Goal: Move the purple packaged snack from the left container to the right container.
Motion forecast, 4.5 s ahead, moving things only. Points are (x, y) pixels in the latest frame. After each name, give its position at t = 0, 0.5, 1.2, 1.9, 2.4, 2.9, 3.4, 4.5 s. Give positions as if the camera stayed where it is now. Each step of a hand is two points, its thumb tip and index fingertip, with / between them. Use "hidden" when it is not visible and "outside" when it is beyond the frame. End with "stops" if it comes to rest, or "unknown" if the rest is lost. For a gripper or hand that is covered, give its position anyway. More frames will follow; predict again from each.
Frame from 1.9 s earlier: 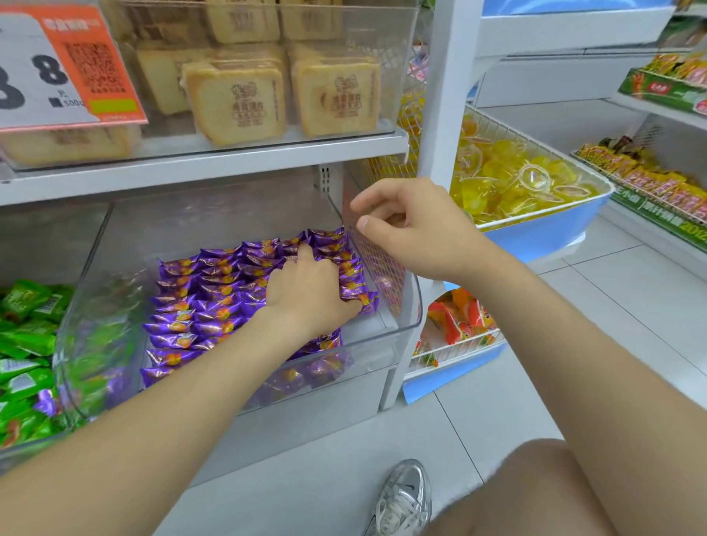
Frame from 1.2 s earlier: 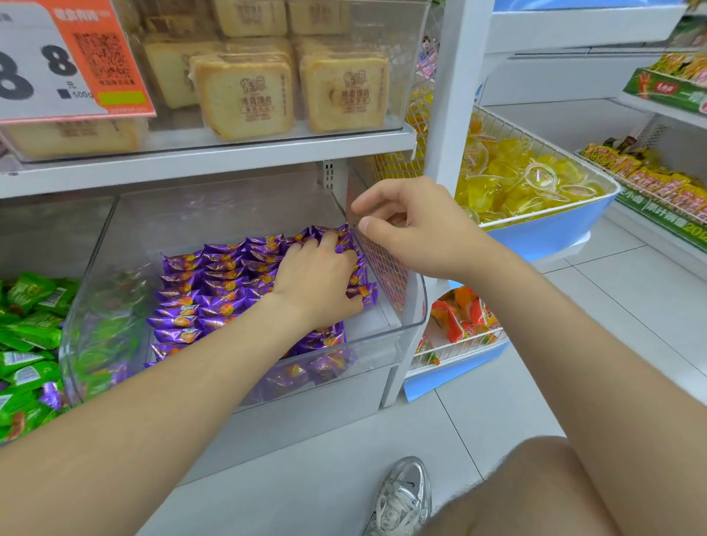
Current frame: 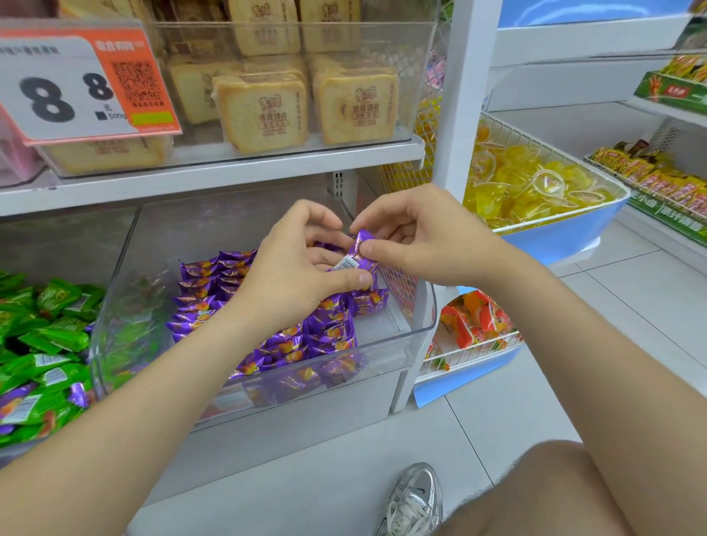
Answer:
purple wrapped snack: (356, 259) (367, 286) (376, 297) hidden hidden hidden hidden hidden
left hand: (370, 280)/(337, 232) (364, 286)/(373, 278) (373, 301)/(359, 300) (300, 294)/(292, 303) outside outside outside outside
right hand: (364, 246)/(357, 233) (392, 222)/(389, 233) (399, 218)/(390, 228) (313, 241)/(303, 249) (17, 351)/(9, 349) outside/(39, 365) (16, 355)/(10, 342) outside

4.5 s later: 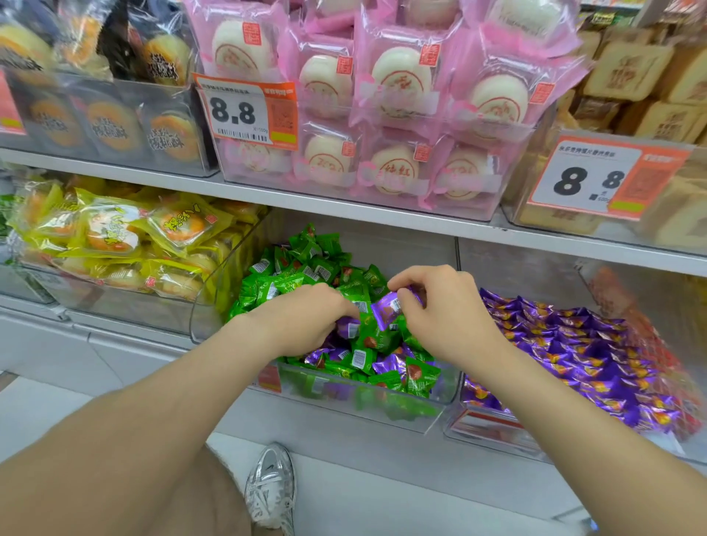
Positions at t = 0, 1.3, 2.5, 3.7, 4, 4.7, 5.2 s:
purple wrapped snack: (389, 308) (476, 303) outside outside outside (700, 451) (691, 450)
purple wrapped snack: (348, 327) (433, 286) (683, 390) (683, 422) hidden hidden hidden
left hand: (332, 323)/(352, 324) (481, 303)/(443, 292) (665, 384)/(669, 384) (684, 433)/(672, 402) outside (678, 449)/(681, 443) (665, 443)/(662, 432)
right hand: (405, 287)/(389, 288) (472, 310)/(470, 301) outside outside outside outside outside

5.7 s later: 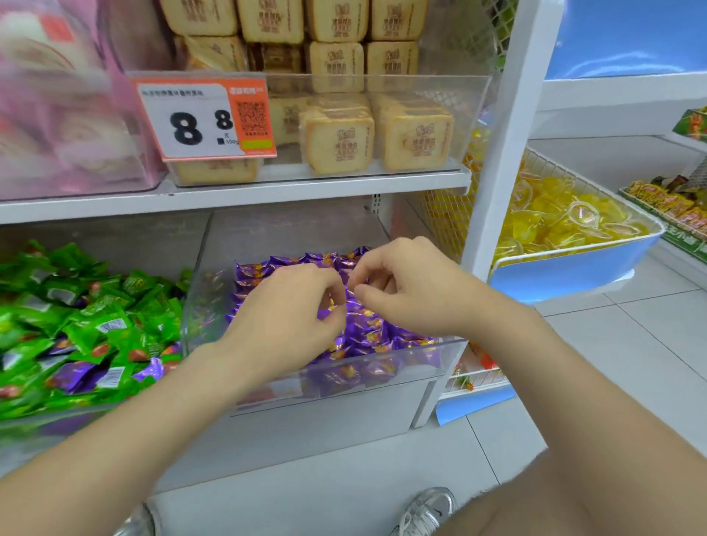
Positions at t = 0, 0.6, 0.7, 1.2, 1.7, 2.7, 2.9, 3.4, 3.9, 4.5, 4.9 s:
purple wrapped snack: (151, 370) (151, 370) (151, 370) (132, 375) (127, 274) (373, 261) (408, 251) (421, 246) (424, 243) (306, 275) (277, 277)
purple wrapped snack: hidden (76, 380) (76, 380) (61, 345) (39, 296) (301, 285) (356, 312) (426, 334) (426, 337) hidden hidden
left hand: (345, 308)/(343, 306) (43, 367)/(72, 364) (48, 379)/(55, 377) (70, 365)/(79, 347) (107, 289)/(99, 284) (310, 304)/(310, 288) (365, 317)/(368, 310) (405, 326)/(420, 335) (414, 343)/(403, 345) (302, 280)/(300, 275) (216, 297)/(188, 262)
right hand: (362, 287)/(353, 297) (162, 337)/(124, 330) (150, 345)/(114, 341) (155, 348)/(139, 353) (137, 256)/(140, 254) (373, 276)/(366, 245) (408, 263)/(406, 240) (426, 257)/(416, 247) (425, 251)/(427, 236) (307, 279)/(308, 276) (273, 271)/(282, 264)

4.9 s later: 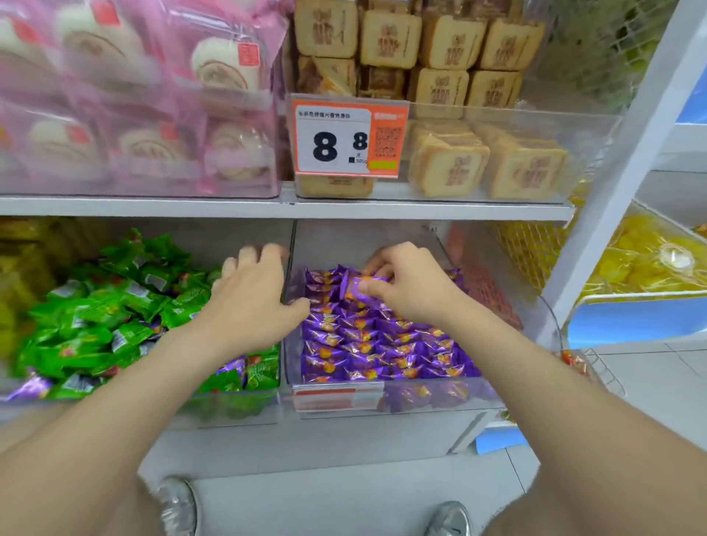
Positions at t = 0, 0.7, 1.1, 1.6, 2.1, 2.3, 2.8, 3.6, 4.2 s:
purple wrapped snack: (359, 288) (321, 267) (312, 264) stops
purple wrapped snack: hidden (233, 364) (233, 364) (233, 364) (228, 350) (216, 313) (225, 310) (223, 313) (265, 261)
purple wrapped snack: hidden hidden (170, 367) (170, 367) (170, 367) (170, 367) (170, 367) (190, 335) (206, 308)
left hand: (308, 303)/(282, 266) (292, 273)/(275, 285) (203, 296)/(226, 302) (189, 387)/(199, 347) (162, 358)/(154, 368) (169, 383)/(164, 359) (145, 369)/(138, 365) (187, 383)/(196, 379) (192, 273)/(203, 279)
right hand: (358, 283)/(365, 277) (332, 257)/(323, 256) (322, 252)/(319, 245) (251, 343)/(235, 353) (233, 347)/(226, 333) (211, 318)/(205, 309) (217, 315)/(211, 303) (212, 319)/(205, 306) (265, 261)/(263, 256)

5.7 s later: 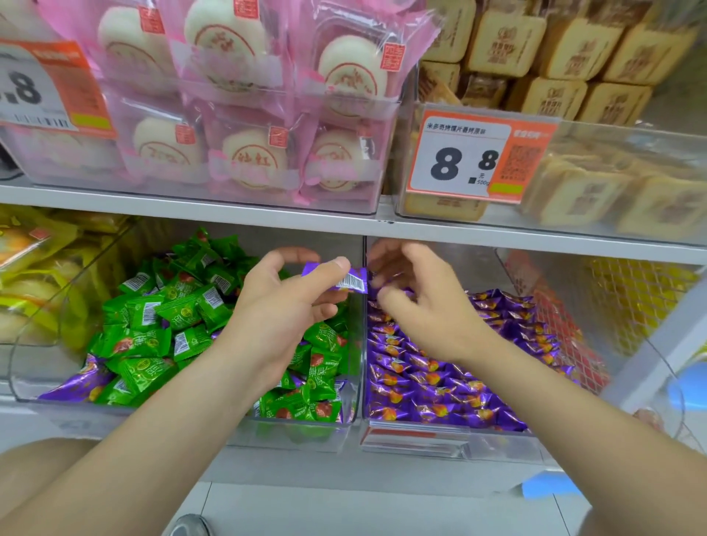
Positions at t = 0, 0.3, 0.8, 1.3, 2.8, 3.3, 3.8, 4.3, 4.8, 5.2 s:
purple wrapped snack: (337, 276) (374, 281) (403, 284) (383, 291) hidden hidden hidden hidden hidden hidden
purple wrapped snack: hidden hidden hidden hidden hidden hidden hidden (228, 311) (291, 308) (394, 299)
purple wrapped snack: hidden hidden hidden hidden hidden (168, 339) (170, 343) (179, 327) (241, 307) (325, 291)
left hand: (344, 262)/(320, 256) (367, 274)/(362, 284) (365, 300)/(361, 292) (361, 303)/(364, 295) (160, 355)/(138, 314) (150, 355)/(188, 302) (153, 350)/(173, 323) (184, 346)/(206, 297) (260, 303)/(279, 277) (339, 297)/(351, 263)
right hand: (384, 291)/(369, 263) (370, 297)/(369, 291) (419, 291)/(423, 293) (399, 295)/(394, 285) (201, 370)/(146, 289) (263, 314)/(264, 299) (247, 336)/(244, 339) (214, 289)/(230, 295) (285, 322)/(298, 305) (403, 299)/(406, 304)

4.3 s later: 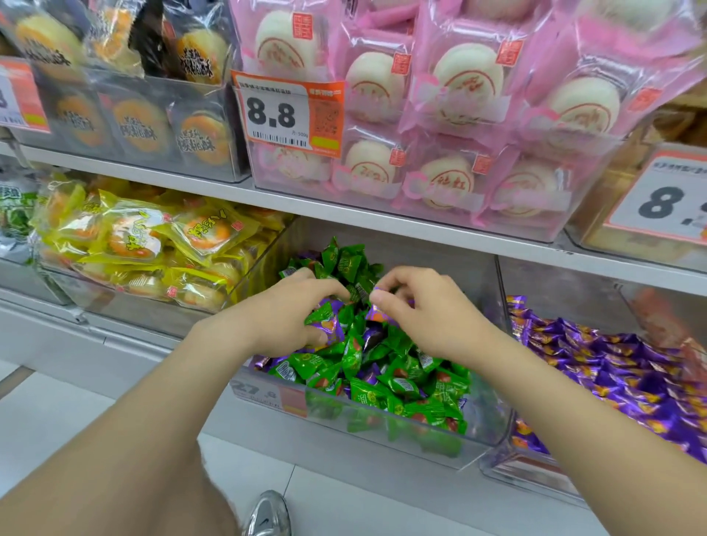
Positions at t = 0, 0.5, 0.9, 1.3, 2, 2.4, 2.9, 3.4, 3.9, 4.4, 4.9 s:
purple wrapped snack: (379, 314) (454, 322) (546, 329) (534, 334) (523, 321) hidden hidden hidden hidden hidden hidden
purple wrapped snack: (326, 320) (409, 314) (485, 311) (494, 315) (496, 311) (524, 328) (537, 339) (514, 345) (519, 348) hidden hidden
left hand: (330, 338)/(350, 297) (427, 313)/(447, 292) (498, 319)/(516, 288) (505, 318)/(498, 298) (501, 315)/(507, 293) (528, 349)/(523, 312) (500, 334)/(512, 338) (500, 345)/(515, 343) (467, 336)/(469, 345) (298, 327)/(305, 303) (315, 351)/(307, 316)
right hand: (371, 293)/(381, 300) (449, 334)/(460, 320) (558, 330)/(558, 336) (538, 337)/(545, 333) (539, 321)/(524, 310) (548, 332)/(544, 326) (554, 339)/(556, 340) (530, 338)/(527, 342) (548, 329)/(528, 326) (391, 348)/(378, 340) (358, 349)/(342, 325)

